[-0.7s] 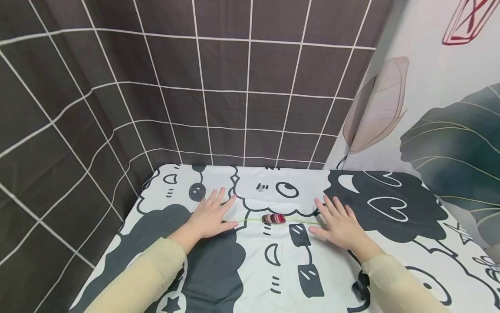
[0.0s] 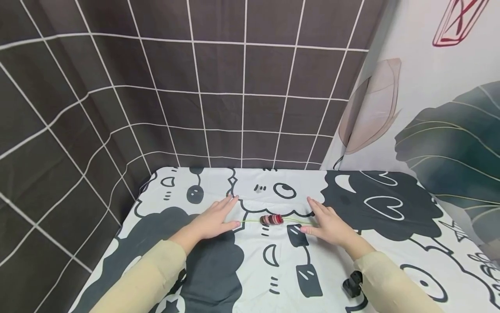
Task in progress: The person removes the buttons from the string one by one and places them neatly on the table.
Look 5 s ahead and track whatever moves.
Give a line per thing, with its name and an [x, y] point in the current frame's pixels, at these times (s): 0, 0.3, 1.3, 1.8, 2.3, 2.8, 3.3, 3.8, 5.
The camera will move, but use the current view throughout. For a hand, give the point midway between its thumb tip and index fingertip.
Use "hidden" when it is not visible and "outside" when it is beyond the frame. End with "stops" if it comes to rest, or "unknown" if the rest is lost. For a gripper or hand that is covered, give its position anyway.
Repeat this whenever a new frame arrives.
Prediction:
left hand: [241, 210] [242, 211] [246, 208] [253, 208] [258, 211] [262, 215] [266, 216] [268, 218] [270, 219]
right hand: [308, 214] [308, 215] [300, 214] [290, 212] [285, 215] [281, 218] [280, 219] [278, 219] [277, 222]

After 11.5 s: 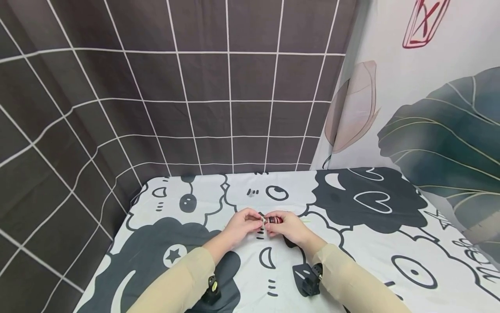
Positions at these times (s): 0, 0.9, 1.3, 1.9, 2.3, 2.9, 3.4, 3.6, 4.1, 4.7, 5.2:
green string with stacked buttons: [273, 220] [276, 217] [277, 216] [279, 215] [278, 213] [280, 214] stops
brown button: [262, 221] [251, 218] [249, 216] [246, 215] [244, 215] [237, 214] [233, 214] [230, 214] [226, 213] [221, 212] [217, 210]
left hand: [264, 222] [254, 218] [252, 216] [249, 216] [246, 215] [240, 215] [236, 214] [234, 214] [230, 213] [225, 212] [220, 209]
right hand: [267, 224] [271, 220] [272, 220] [274, 218] [274, 217] [275, 217] [276, 217] stops

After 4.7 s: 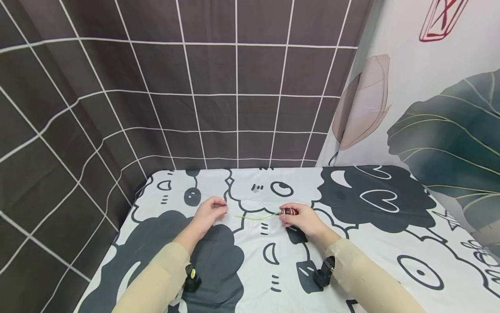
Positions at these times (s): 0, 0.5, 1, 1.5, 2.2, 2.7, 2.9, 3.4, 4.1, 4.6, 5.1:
brown button: [226, 207] [221, 205] [217, 205] [210, 204] [205, 203] [200, 205] [198, 206] [196, 208] stops
left hand: [229, 207] [224, 204] [221, 205] [214, 203] [208, 203] [205, 204] [204, 206] [202, 209] stops

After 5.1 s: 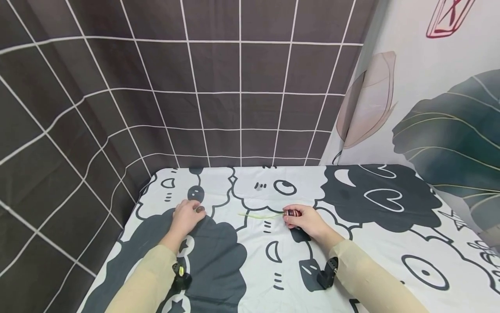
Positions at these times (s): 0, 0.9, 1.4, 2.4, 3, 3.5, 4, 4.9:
left hand: [204, 209] [214, 204] [222, 206] [241, 208] [248, 210] [258, 211] [268, 213] [278, 215]

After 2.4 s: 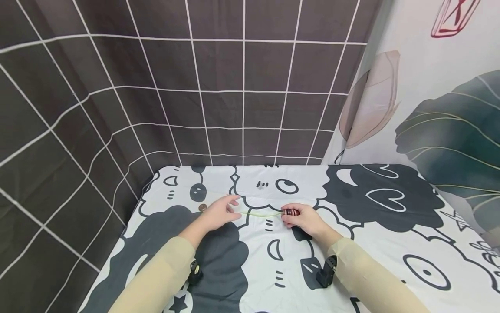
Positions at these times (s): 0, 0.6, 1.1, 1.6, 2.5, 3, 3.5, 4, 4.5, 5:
left hand: [243, 206] [250, 208] [260, 210] [270, 211] [280, 214] [284, 215] [284, 216] [283, 216] [282, 215] [279, 214]

